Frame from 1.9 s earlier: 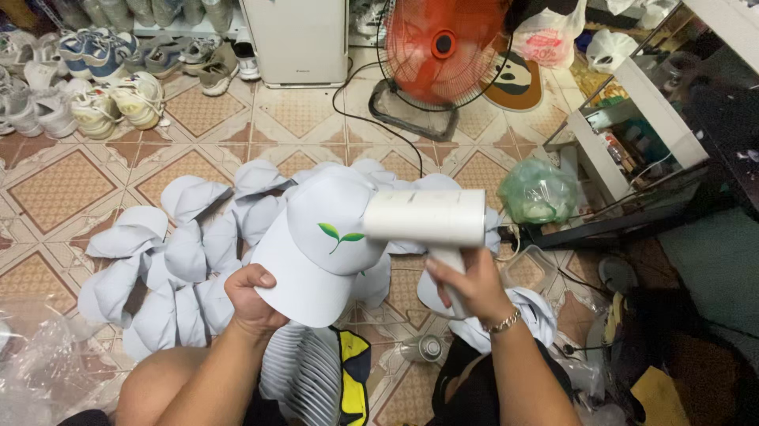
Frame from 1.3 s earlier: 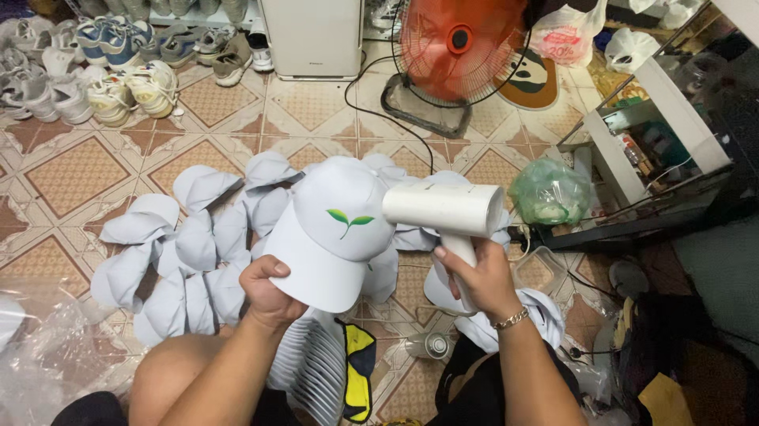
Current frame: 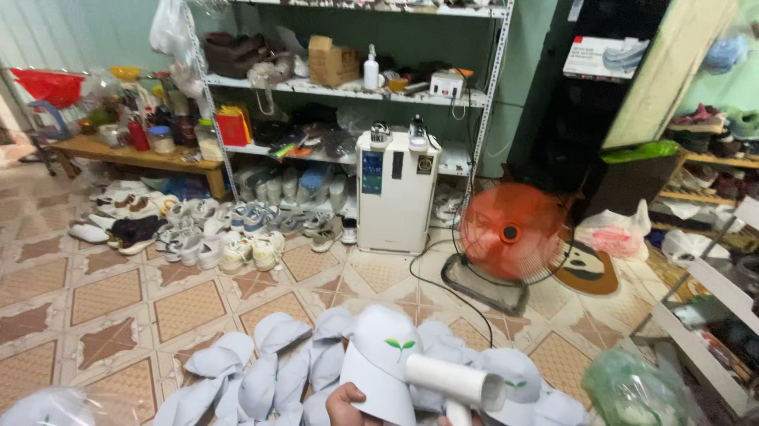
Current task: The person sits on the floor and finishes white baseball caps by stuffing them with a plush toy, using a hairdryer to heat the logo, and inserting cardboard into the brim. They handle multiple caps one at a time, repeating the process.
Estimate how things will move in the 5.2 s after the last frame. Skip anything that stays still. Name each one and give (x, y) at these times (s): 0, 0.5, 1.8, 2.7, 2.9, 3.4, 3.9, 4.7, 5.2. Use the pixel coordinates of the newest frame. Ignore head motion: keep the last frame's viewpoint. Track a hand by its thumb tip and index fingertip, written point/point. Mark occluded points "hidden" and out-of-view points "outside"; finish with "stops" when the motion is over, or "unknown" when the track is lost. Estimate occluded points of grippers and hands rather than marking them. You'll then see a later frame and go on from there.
white baseball cap with green sprout logo: (379, 359) (387, 355) (418, 372) (393, 356) (393, 360) stops
white handheld hairdryer: (455, 383) (471, 383) (521, 373) (465, 400) (483, 387) (462, 399) (491, 377) (513, 378) (474, 390)
left hand: (360, 363)/(380, 330) (359, 392)/(381, 359) (363, 379)/(391, 364) (384, 411)/(387, 397) (387, 424)/(391, 425) outside outside (387, 417)/(391, 415) outside/(394, 423)
right hand: (444, 384)/(449, 376) (450, 414)/(454, 416) (488, 396)/(492, 387) outside/(465, 410) (468, 423)/(472, 406) (457, 424)/(462, 404) (472, 417)/(482, 415) (495, 402)/(502, 416) (459, 419)/(465, 425)

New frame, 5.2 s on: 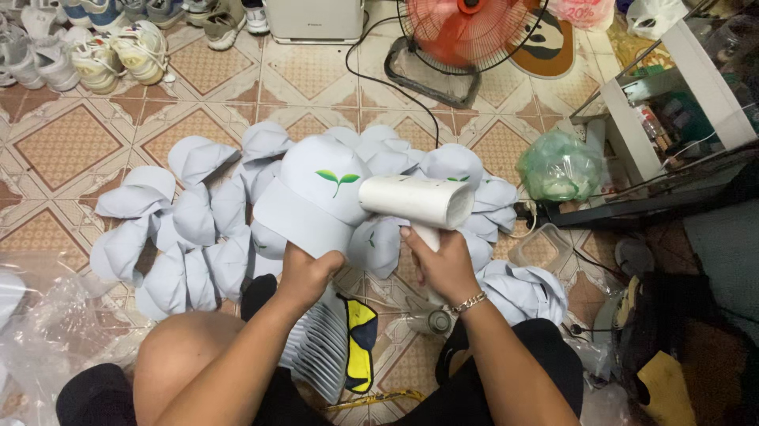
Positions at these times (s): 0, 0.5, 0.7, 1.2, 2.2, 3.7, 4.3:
white baseball cap with green sprout logo: (318, 193) (317, 192) (319, 189) (317, 190) (322, 197) (380, 199) (372, 195)
white handheld hairdryer: (416, 205) (411, 212) (425, 201) (415, 204) (427, 195) (477, 184) (490, 177)
left hand: (337, 258)/(334, 250) (333, 259)/(334, 245) (331, 259)/(334, 249) (326, 259)/(332, 247) (325, 262)/(333, 249) (384, 260)/(378, 228) (330, 240)/(358, 205)
right hand: (401, 236)/(408, 239) (404, 237)/(410, 241) (409, 231)/(413, 236) (404, 235)/(411, 233) (412, 235)/(419, 238) (443, 197)/(443, 198) (463, 198)/(458, 194)

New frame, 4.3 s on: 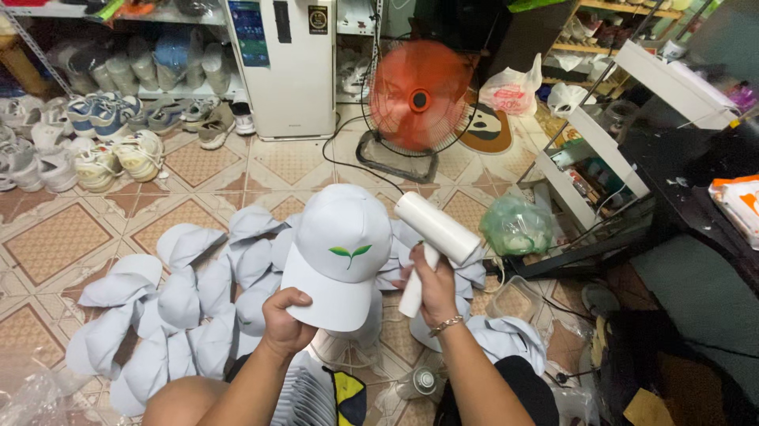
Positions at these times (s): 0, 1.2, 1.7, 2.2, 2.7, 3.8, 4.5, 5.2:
white baseball cap with green sprout logo: (339, 254) (336, 267) (332, 276) (289, 258) (285, 267) (338, 315) outside outside
white handheld hairdryer: (436, 232) (431, 237) (400, 244) (397, 251) (354, 378) hidden hidden hidden
watermelon plush toy with green and tan cloth bundle: hidden hidden (297, 258) hidden hidden hidden outside outside
left hand: (303, 297)/(327, 264) (303, 304)/(323, 283) (319, 320)/(327, 301) (280, 299)/(283, 283) (270, 281)/(282, 265) (265, 380)/(310, 311) outside outside
right hand: (417, 250)/(413, 248) (422, 262)/(427, 261) (389, 274)/(395, 277) (403, 276)/(400, 277) (364, 400)/(364, 385) (354, 412)/(364, 408) outside outside

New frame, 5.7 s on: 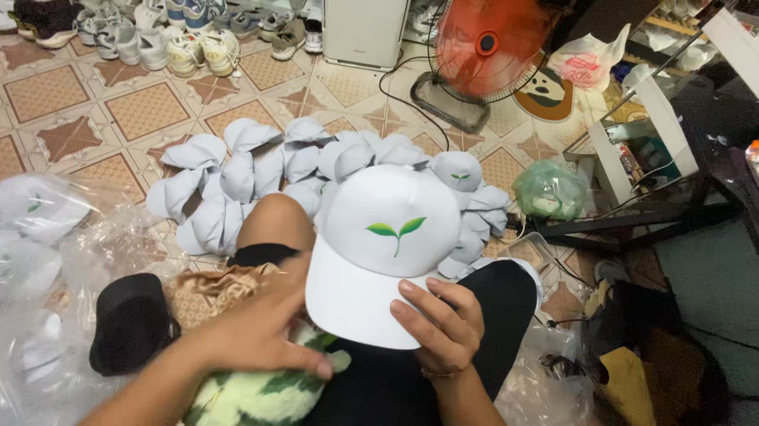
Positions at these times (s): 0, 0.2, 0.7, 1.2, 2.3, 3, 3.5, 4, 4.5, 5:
white baseball cap with green sprout logo: (382, 248) (352, 232) (322, 223) (321, 223) (284, 207) (263, 204) (264, 201) (278, 208) (223, 166) (377, 178)
watermelon plush toy with green and tan cloth bundle: (255, 379) (261, 367) (297, 329) stops
silver spray can: (418, 274) (418, 274) (418, 274) (445, 279) (476, 271) (363, 237) (382, 219) (345, 223) (610, 323) hidden
left hand: (324, 374)/(338, 269) (308, 370)/(357, 313) (299, 247)/(316, 222) (304, 263)/(321, 236) (235, 267)/(279, 213) (225, 277)/(269, 210) (225, 281)/(269, 209) (303, 324)/(305, 274) (264, 266)/(256, 219) (391, 256)/(384, 211)
right hand: (395, 315)/(397, 303) (368, 304)/(369, 281) (429, 259)/(448, 247) (429, 272)/(451, 270) (498, 225)/(554, 207) (341, 245)/(369, 203) (349, 231)/(381, 192) (317, 236)/(345, 182) (630, 302)/(709, 326) (457, 378)/(473, 371)

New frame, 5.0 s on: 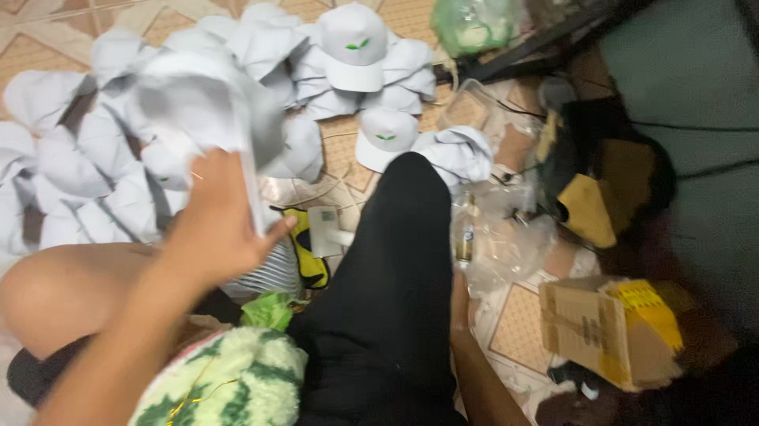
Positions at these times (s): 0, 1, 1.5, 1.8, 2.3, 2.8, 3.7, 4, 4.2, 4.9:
white baseball cap with green sprout logo: (211, 128) (108, 145) (104, 160) (111, 157) (129, 150) (150, 159) (129, 174) (111, 310) (107, 371) (115, 369)
nested stack of white caps: (270, 266) (214, 210) (205, 195) (212, 180) (201, 207) (177, 198) hidden hidden hidden hidden
brown cardboard strip: hidden hidden hidden hidden hidden hidden (335, 41) (181, 266) (167, 299) (157, 331)
left hand: (290, 223)/(250, 170) (161, 221)/(98, 183) (145, 226)/(93, 195) (150, 226)/(96, 191) (161, 221)/(107, 186) (169, 225)/(132, 191) (176, 287)/(177, 218) (162, 416)/(170, 360) outside/(153, 409) outside
right hand: (425, 272)/(439, 257) (253, 235)/(264, 189) (248, 260)/(256, 205) (264, 216)/(276, 175) (254, 227)/(251, 214) (295, 255)/(277, 246) (330, 57)/(352, 14) (179, 275)/(165, 218) (161, 310)/(135, 276) (137, 333)/(102, 299)

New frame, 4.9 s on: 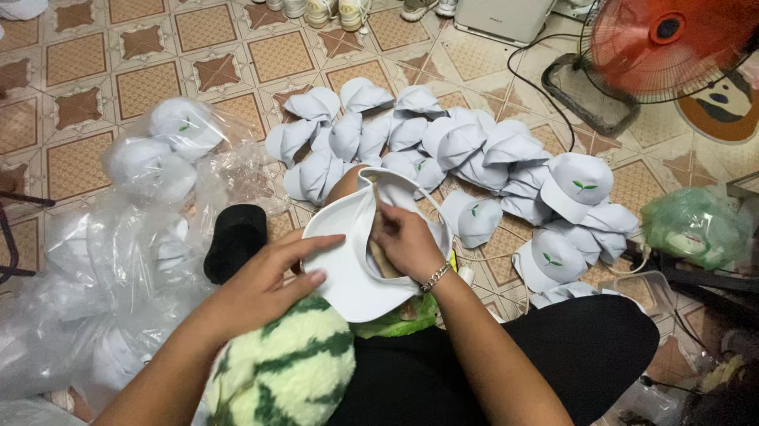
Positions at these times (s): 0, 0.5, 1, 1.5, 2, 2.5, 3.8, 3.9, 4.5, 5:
white baseball cap with green sprout logo: (374, 240) (380, 245) (385, 232) (379, 233) (384, 234) (372, 235) (364, 240) (363, 241) (356, 245) (345, 243)
brown cardboard strip: (379, 243) (373, 236) (378, 235) (368, 223) (375, 234) (365, 251) (356, 242) (355, 237) (353, 254) (353, 245)
left hand: (321, 290)/(342, 244) (341, 261)/(351, 235) (340, 253)/(339, 215) (340, 256)/(337, 218) (343, 255)/(335, 202) (342, 253)/(340, 231) (330, 249)/(320, 227) (331, 249)/(317, 220) (331, 250)/(295, 210) (323, 246)/(283, 203)
right hand: (374, 234)/(374, 204) (369, 239)/(379, 202) (370, 233)/(366, 211) (376, 237)/(370, 205) (376, 231)/(372, 220) (358, 256)/(355, 242) (377, 244)/(377, 230) (377, 237)/(379, 217) (368, 259)/(369, 253) (356, 278)/(367, 266)

